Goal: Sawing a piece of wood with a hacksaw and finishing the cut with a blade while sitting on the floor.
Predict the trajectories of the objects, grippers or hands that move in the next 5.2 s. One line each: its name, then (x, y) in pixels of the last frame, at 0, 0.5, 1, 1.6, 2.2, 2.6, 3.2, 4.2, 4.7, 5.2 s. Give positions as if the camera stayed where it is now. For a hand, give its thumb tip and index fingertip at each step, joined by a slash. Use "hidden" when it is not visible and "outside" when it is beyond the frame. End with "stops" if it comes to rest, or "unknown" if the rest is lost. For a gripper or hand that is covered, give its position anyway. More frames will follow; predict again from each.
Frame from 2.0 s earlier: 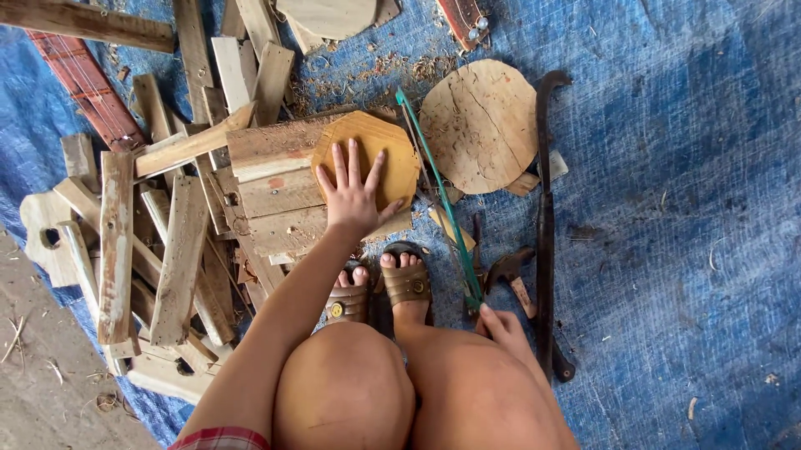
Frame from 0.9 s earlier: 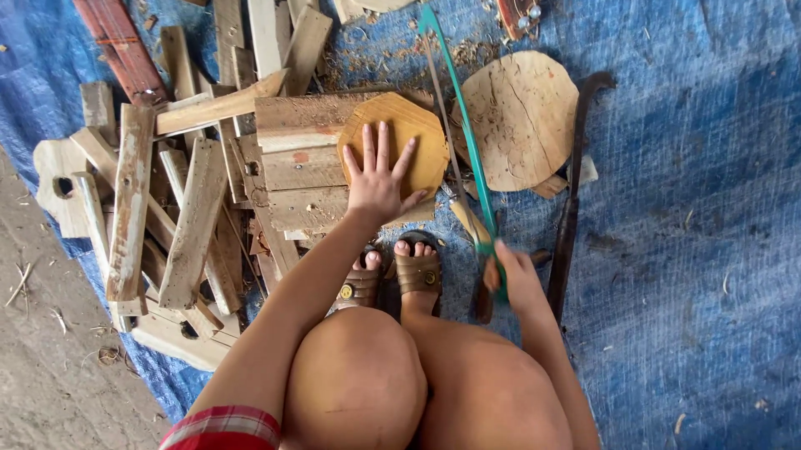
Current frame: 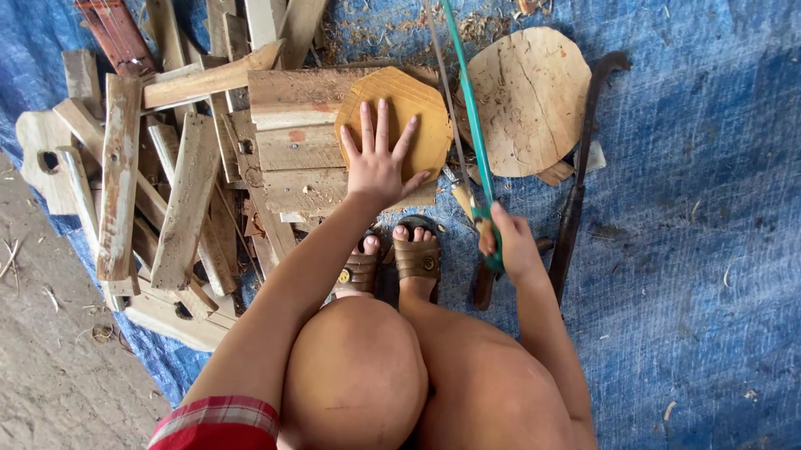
green hacksaw: (474, 122) (496, 205) (472, 123) (473, 100) (485, 181) (474, 135) (481, 109) (457, 91) (482, 148) (486, 173)
right hand: (492, 204)/(489, 249) (528, 315)/(525, 351) (488, 212)/(485, 254) (486, 184)/(479, 228) (504, 268)/(498, 315) (494, 233)/(489, 276) (491, 198)/(484, 233) (476, 195)/(474, 240) (500, 237)/(493, 285) (500, 264)/(494, 309)

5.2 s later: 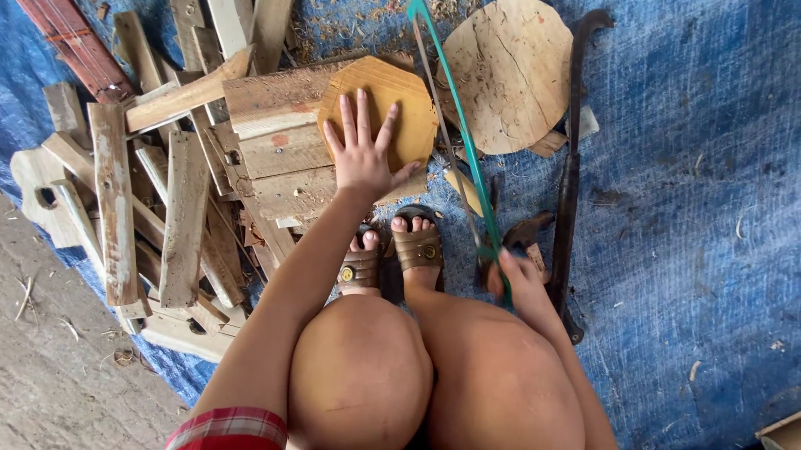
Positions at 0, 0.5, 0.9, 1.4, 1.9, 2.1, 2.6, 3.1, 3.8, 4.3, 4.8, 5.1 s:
green hacksaw: (472, 156) (446, 76) (471, 158) (451, 84) (473, 149) (466, 100) (479, 176) (455, 83) (461, 100) (476, 171) (452, 97) (473, 163)
right hand: (497, 246)/(495, 292) (470, 156)/(465, 204) (500, 248)/(497, 294) (475, 161)/(473, 197) (504, 244)/(504, 286) (492, 179)/(486, 224) (512, 272)/(515, 311) (478, 157)/(479, 207) (478, 179)/(475, 224) (504, 269)/(504, 308) (479, 180)/(472, 222) (501, 258)/(502, 299)

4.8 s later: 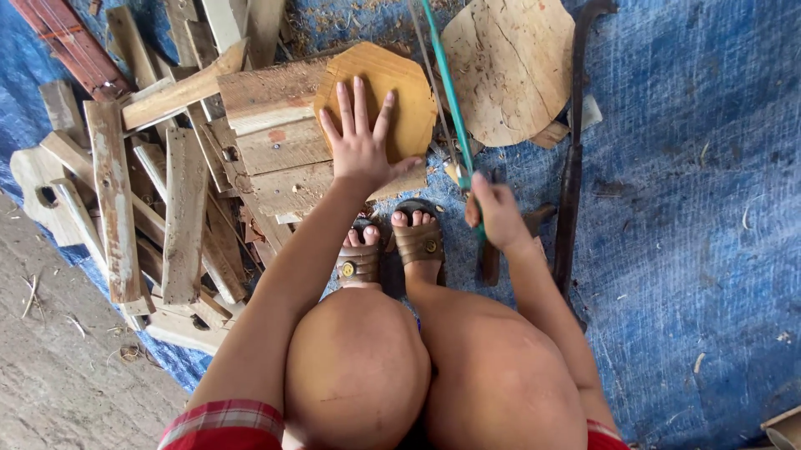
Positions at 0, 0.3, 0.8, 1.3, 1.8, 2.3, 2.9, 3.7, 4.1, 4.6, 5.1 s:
green hacksaw: (449, 90) (471, 157) (440, 81) (463, 140) (463, 139) (441, 77) (466, 144) (464, 156) (464, 135) (461, 139) (507, 96)
yellow polygonal wood piece: (376, 104) (376, 107) (375, 107) (381, 113) (369, 102) (371, 101) (373, 101) (376, 110) (370, 105) (371, 104) (375, 135)
left hand: (425, 161)/(393, 90) (424, 167)/(394, 94) (422, 168)/(394, 95) (425, 173)/(399, 101) (422, 155)/(387, 88) (422, 154)/(388, 89) (422, 157)/(388, 90) (419, 170)/(394, 102) (418, 166)/(389, 96) (415, 158)/(386, 97) (408, 184)/(391, 132)
right hand: (478, 175)/(471, 217) (501, 253)/(502, 294) (465, 167)/(461, 209) (483, 229)/(478, 273) (497, 227)/(501, 273) (466, 132)/(473, 187) (500, 231)/(501, 281) (491, 247)/(487, 294) (498, 223)/(502, 272) (497, 241)/(490, 277) (516, 197)/(519, 226)

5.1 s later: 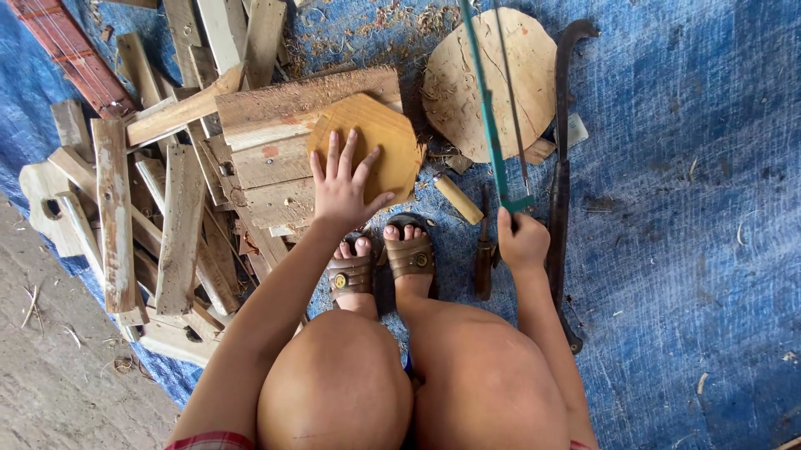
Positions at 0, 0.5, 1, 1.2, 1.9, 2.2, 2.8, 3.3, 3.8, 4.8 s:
green hacksaw: (492, 112) (478, 119) stops
left hand: (396, 196)/(379, 147) (389, 164)/(367, 125) stops
right hand: (503, 210)/(507, 238) (487, 207)/(500, 218) (423, 170)/(423, 153) (422, 169)/(426, 154) (421, 168)/(428, 153) (420, 170)/(427, 158) (460, 158)/(466, 165) (475, 178)/(490, 174) (468, 172)/(484, 167) (477, 199)/(493, 200)

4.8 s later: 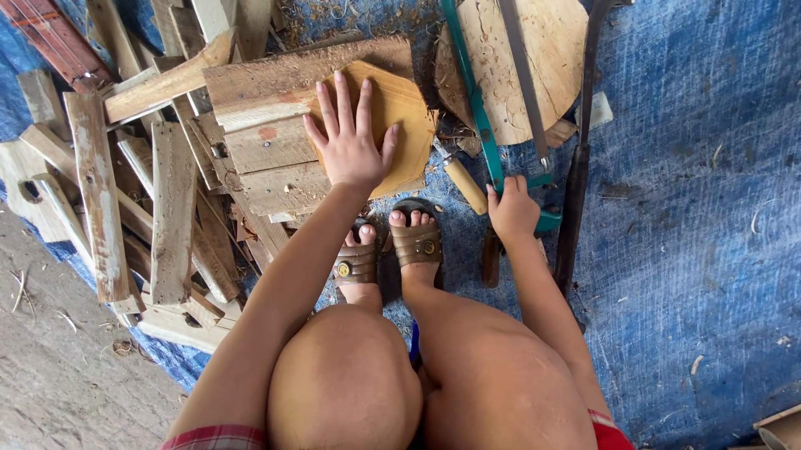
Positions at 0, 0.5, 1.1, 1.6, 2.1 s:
green hacksaw: (491, 103) (515, 104) (444, 111) (453, 127) (451, 120)
right hand: (489, 186)/(505, 186) (512, 190)/(504, 207) (473, 182)/(460, 208) (481, 208)/(470, 235) (480, 192)/(472, 226)

